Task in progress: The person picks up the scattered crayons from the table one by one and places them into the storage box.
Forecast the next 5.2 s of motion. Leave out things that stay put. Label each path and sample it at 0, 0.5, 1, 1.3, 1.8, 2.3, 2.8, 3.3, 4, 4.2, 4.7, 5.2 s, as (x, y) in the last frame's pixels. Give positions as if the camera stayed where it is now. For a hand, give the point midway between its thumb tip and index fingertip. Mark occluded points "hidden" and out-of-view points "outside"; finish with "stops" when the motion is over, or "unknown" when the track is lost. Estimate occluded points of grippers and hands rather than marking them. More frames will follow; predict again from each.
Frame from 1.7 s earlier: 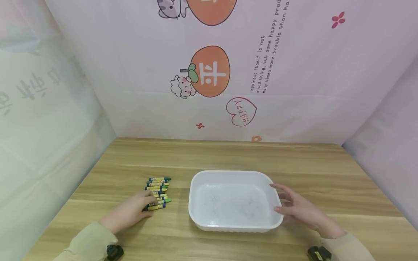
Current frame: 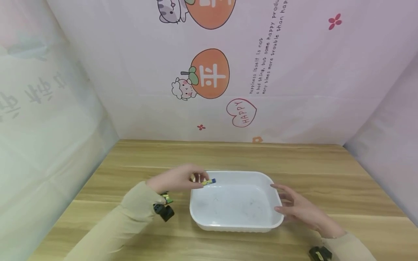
blue crayon: (206, 183) (244, 192) (249, 197) stops
left hand: (210, 185) (248, 195) (253, 199) (253, 198) (252, 196) (252, 190) (231, 188) (207, 186) (177, 196) (174, 200) (169, 207) (169, 206)

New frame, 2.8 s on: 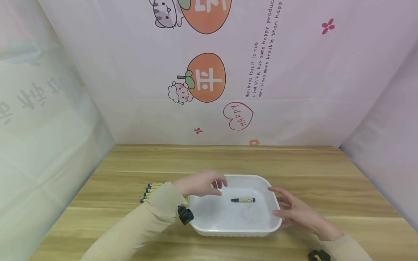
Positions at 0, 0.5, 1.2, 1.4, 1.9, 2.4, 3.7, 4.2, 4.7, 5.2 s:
light green crayon: (157, 209) (157, 209) (157, 209) (157, 209) (157, 209) (156, 210) (158, 217) (160, 208) (184, 199) (219, 192)
left hand: (228, 191) (204, 189) (174, 201) (171, 205) (166, 212) (165, 211) (163, 220) (166, 211) (189, 201) (223, 195)

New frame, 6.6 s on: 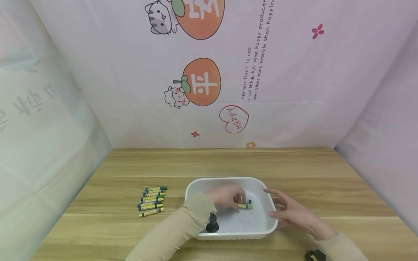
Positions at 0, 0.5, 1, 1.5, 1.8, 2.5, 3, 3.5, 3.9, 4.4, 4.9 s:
left hand: (246, 208) (246, 206) (248, 200) (240, 193) (232, 190) (195, 191) (167, 200) (158, 210) (156, 215) (159, 219) (161, 218)

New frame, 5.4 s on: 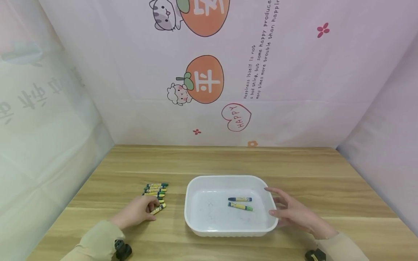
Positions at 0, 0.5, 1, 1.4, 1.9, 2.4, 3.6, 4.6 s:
yellow crayon: (157, 210) (159, 207) (173, 193) (198, 186) (228, 189) (234, 200) (233, 228) (233, 228)
left hand: (162, 214) (165, 212) (178, 197) (203, 189) (233, 192) (242, 204) (243, 200) (220, 191)

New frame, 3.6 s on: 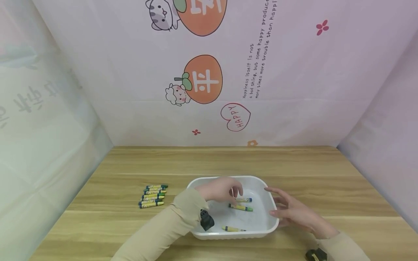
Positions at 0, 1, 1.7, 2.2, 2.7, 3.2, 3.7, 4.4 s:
left hand: (243, 201) (220, 192) (187, 195) (166, 205) (158, 208) (155, 214) (157, 218) (161, 214)

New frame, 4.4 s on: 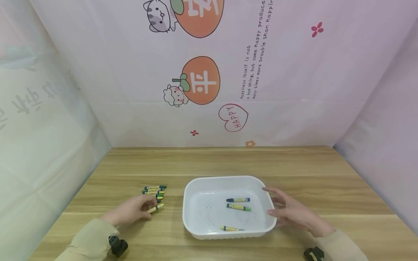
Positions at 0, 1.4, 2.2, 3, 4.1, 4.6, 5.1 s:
pale yellow-green crayon: (154, 209) (228, 193) (234, 224) stops
left hand: (159, 214) (234, 197) (239, 206) (229, 189) (170, 190) (158, 198) (154, 202)

